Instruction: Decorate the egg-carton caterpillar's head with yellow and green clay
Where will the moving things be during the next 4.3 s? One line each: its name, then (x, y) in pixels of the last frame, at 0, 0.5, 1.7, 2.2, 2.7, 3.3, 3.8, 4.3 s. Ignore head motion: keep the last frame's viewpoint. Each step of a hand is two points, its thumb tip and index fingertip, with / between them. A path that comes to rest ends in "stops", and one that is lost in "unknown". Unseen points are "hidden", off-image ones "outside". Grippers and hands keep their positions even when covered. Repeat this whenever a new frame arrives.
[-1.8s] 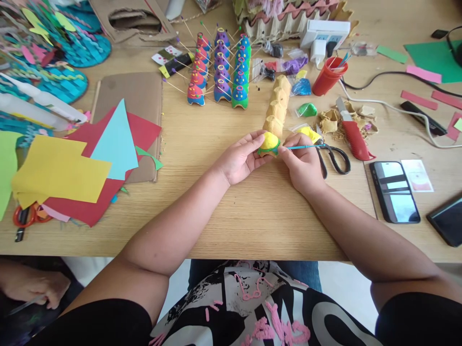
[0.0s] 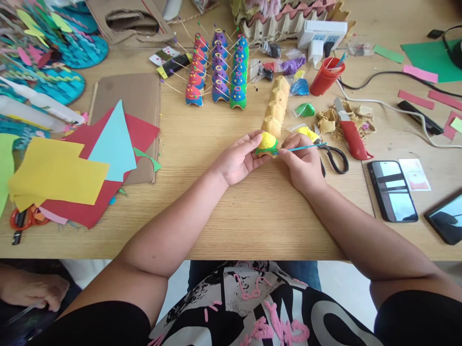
right hand: (277, 147)/(288, 152) (277, 147)/(286, 149) (278, 146)/(285, 148) (281, 145)/(286, 148) (279, 146)/(286, 147) (277, 146)/(286, 148) (276, 148)/(285, 149) (285, 141)/(291, 147)

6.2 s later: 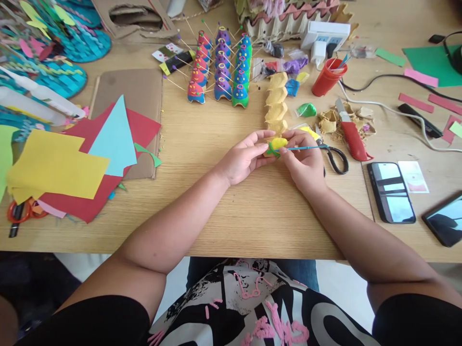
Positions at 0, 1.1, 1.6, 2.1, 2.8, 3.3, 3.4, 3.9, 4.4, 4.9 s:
left hand: (269, 143)/(272, 134) (274, 151)/(275, 134) (276, 150)/(275, 134) (273, 147)/(275, 135) stops

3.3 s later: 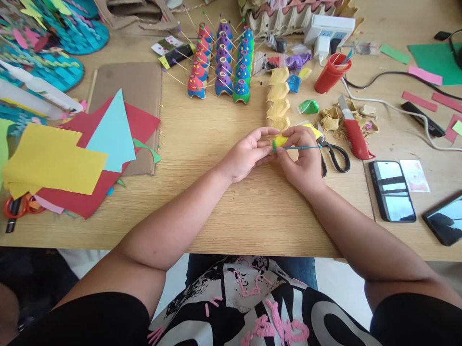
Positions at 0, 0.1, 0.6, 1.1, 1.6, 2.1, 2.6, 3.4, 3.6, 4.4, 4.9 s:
thin blue sculpting tool: (301, 147) (301, 148) (302, 148) (301, 147) (302, 148) (301, 149) (301, 149) (305, 147) (305, 146) (313, 142) (312, 148)
right hand: (272, 149)/(282, 148) (272, 149)/(283, 149) (273, 149)/(283, 150) (275, 148)/(283, 149) (275, 149)/(282, 150) (275, 150)/(281, 151) (273, 149)/(282, 151) (278, 148)/(284, 148) (279, 147)/(284, 148) (289, 146)/(291, 142) (285, 157)/(292, 149)

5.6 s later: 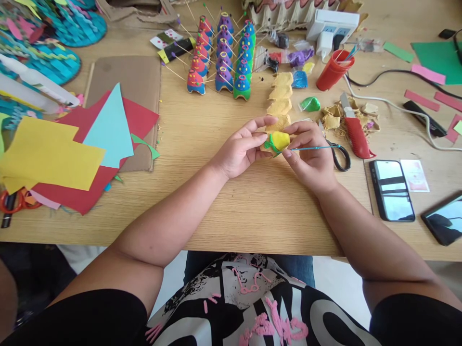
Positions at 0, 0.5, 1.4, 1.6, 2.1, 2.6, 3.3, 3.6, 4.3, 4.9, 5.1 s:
left hand: (268, 134)/(274, 120) (269, 135)/(275, 122) (270, 137)/(275, 122) (271, 137)/(275, 123) (273, 139)/(276, 126) (273, 141)/(277, 126) (277, 143)/(279, 129) (278, 144)/(280, 130) (278, 151)/(281, 131) (279, 158)/(281, 131) (279, 159)/(281, 132)

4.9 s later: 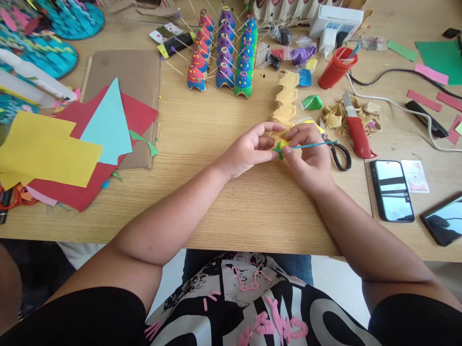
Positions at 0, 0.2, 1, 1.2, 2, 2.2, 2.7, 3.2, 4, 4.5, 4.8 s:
right hand: (279, 150)/(288, 148) (278, 150)/(287, 149) (284, 146)/(289, 146) (288, 142)/(290, 143) (288, 144)/(289, 141) (283, 148)/(286, 146) (278, 149)/(287, 147) (286, 144)/(292, 145) (282, 144)/(291, 146) stops

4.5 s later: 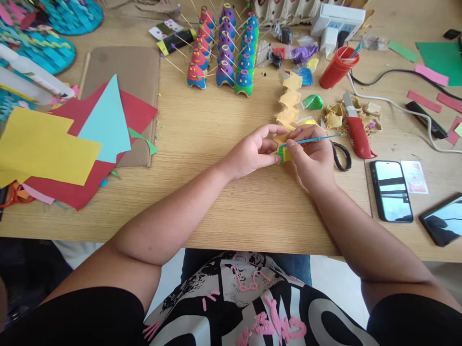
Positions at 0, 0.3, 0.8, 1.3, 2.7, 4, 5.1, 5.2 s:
yellow egg-carton strip with yellow and green clay head: (288, 116) (288, 117) (287, 116) (287, 115) (288, 115) (284, 109) (280, 107) (279, 107)
thin blue sculpting tool: (314, 139) (313, 139) (324, 138) (324, 137) (316, 139) (334, 136) (300, 153) (300, 154)
left hand: (285, 161)/(287, 133) (286, 162)/(287, 134) (286, 160)/(286, 133) (284, 158)/(285, 131) (284, 160)/(287, 134) (278, 126)/(276, 122) (269, 127)/(269, 128) (269, 129)/(269, 129)
right hand: (286, 143)/(294, 146) (284, 141)/(293, 144) (296, 137)/(300, 140) (297, 137)/(299, 138) (291, 139)/(292, 141) (313, 127)/(311, 132) (266, 152)/(276, 134) (265, 152)/(276, 134)

